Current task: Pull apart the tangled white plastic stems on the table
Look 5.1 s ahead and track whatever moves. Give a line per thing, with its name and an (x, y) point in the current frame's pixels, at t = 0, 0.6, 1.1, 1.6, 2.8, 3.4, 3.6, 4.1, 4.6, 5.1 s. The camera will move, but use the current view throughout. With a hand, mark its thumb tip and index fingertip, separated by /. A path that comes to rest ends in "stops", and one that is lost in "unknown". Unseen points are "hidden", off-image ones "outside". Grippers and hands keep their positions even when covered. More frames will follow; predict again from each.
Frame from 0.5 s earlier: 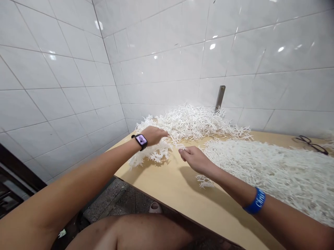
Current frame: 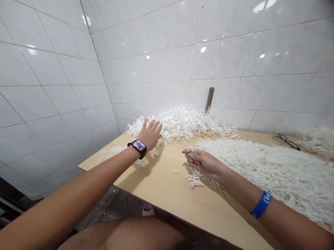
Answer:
small tuft of white plastic stems: (191, 151) (196, 156) (197, 151) (193, 174) (191, 184) (191, 189) (191, 186) (192, 183) (191, 183) (196, 175)
small sprig of white plastic stems: (195, 180) (195, 180) (195, 180) (195, 180) (175, 175) (175, 179) (175, 179) (176, 177) (174, 179) (179, 174)
left hand: (160, 136)/(164, 127) (191, 158)/(193, 154) (185, 156)/(185, 160) (177, 173)/(181, 171) (177, 174)/(178, 175) (176, 174)/(177, 178) (175, 174)/(176, 178) (176, 174)/(178, 176) (176, 174)/(176, 178) (176, 170)/(175, 171)
right hand: (187, 156)/(184, 153) (192, 148)/(186, 149) (194, 151)/(192, 153) (193, 174)/(189, 177) (179, 182)/(179, 178) (184, 183)/(184, 188) (184, 182)/(185, 187) (182, 178)/(183, 180) (178, 179)/(183, 187) (181, 173)/(187, 182)

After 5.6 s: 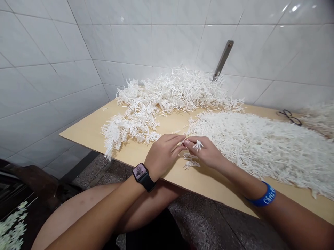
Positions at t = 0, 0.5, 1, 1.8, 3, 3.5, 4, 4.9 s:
small tuft of white plastic stems: (198, 146) (207, 147) (195, 146) (193, 147) (198, 139) (204, 137) (212, 137) (188, 147)
small sprig of white plastic stems: (183, 142) (189, 142) (184, 140) (172, 136) hidden (167, 90) hidden hidden
left hand: (185, 147)/(188, 139) (167, 132)/(170, 135) (187, 143)/(186, 131) (173, 131)/(179, 132) unknown
right hand: (183, 142)/(187, 153) (188, 142)/(187, 152) (182, 144)/(184, 148) (189, 145)/(180, 139) (194, 136)/(193, 142) (202, 133)/(196, 134) (209, 128)/(202, 130) (188, 150)/(184, 145)

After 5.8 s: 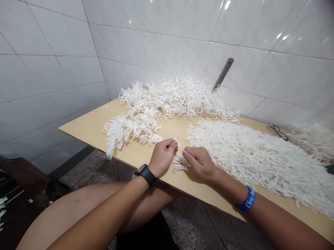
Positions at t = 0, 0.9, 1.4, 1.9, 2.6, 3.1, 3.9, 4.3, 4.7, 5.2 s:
small tuft of white plastic stems: (177, 146) (173, 142) (182, 147) (176, 144) (191, 143) (188, 119) (183, 145) (183, 147) (183, 148) (182, 152)
left hand: (176, 143)/(176, 153) (171, 138)/(173, 148) (182, 146)/(183, 156) (175, 141)/(177, 150) (179, 146)/(178, 146) (172, 141)/(173, 135) (181, 145)/(182, 140) (179, 144)/(180, 146) (184, 147)/(181, 152) (179, 149)/(174, 154)
right hand: (184, 152)/(193, 163) (192, 160)/(190, 168) (184, 147)/(188, 157) (188, 154)/(194, 164) (193, 144)/(189, 149) (185, 121)/(178, 116) (181, 148)/(177, 143) (178, 149)/(179, 154) (183, 146)/(189, 157) (190, 151)/(192, 163)

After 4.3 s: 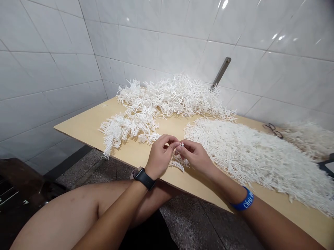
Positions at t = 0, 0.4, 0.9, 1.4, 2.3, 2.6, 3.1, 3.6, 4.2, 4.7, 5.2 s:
small tuft of white plastic stems: (181, 145) (181, 146) (180, 150) (174, 145) (179, 147) hidden hidden hidden hidden hidden hidden
loose bunch of white plastic stems: (178, 162) (178, 162) (178, 162) (178, 162) (178, 162) (178, 162) (178, 162) (182, 162) (178, 146) (183, 145) (178, 148)
left hand: (177, 143)/(178, 145) (182, 145)/(178, 151) (177, 147)/(172, 152) (177, 142)/(174, 145) (170, 137)/(166, 142) (171, 138)/(170, 138) (177, 144)/(180, 139) (183, 167)/(181, 160) (172, 145)/(170, 151) (177, 143)/(175, 146) (177, 139)/(183, 146)
right hand: (176, 148)/(177, 152) (181, 145)/(187, 155) (187, 149)/(190, 161) (191, 139)/(187, 139) (180, 150)/(182, 161) (197, 142)/(183, 137) (175, 143)/(169, 145) unknown

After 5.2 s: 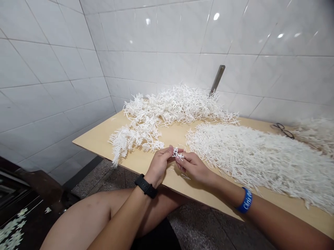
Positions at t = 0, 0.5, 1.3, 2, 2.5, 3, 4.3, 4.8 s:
loose bunch of white plastic stems: (177, 154) (177, 156) (175, 160) (182, 150) (183, 149) (179, 149) (192, 145) (196, 142)
left hand: (175, 146)/(183, 152) (169, 143)/(171, 146) (172, 144)/(171, 155) (176, 152)/(175, 147) (175, 149)/(176, 150) (179, 154)/(178, 151) (173, 166)/(173, 168) (172, 177)/(172, 182)
right hand: (176, 158)/(184, 171) (179, 158)/(186, 170) (178, 163)/(188, 173) (185, 150)/(181, 154) (181, 148)/(180, 153) (179, 150)/(183, 157) (191, 141)/(187, 146) (194, 140)/(191, 147)

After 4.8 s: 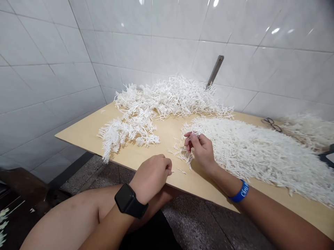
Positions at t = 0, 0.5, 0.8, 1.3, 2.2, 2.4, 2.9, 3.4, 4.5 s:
loose bunch of white plastic stems: (194, 136) (192, 132) (181, 139) (176, 146) (181, 150) (186, 143) (161, 136) (164, 141) (169, 27)
left hand: (167, 172)/(167, 176) (175, 76)/(174, 79) (180, 138)/(181, 149) (173, 142)/(176, 147) (163, 135)/(163, 141) (161, 135)/(163, 141) (158, 134)/(164, 132) (164, 137)/(169, 144) (172, 77)/(169, 60)
right hand: (191, 133)/(188, 141) (188, 135)/(187, 138) (178, 142)/(178, 145) (180, 142)/(181, 150) (179, 147)/(179, 156) (187, 149)/(188, 157) (176, 116)/(181, 125) (163, 146)/(171, 153) (169, 145)/(166, 149)

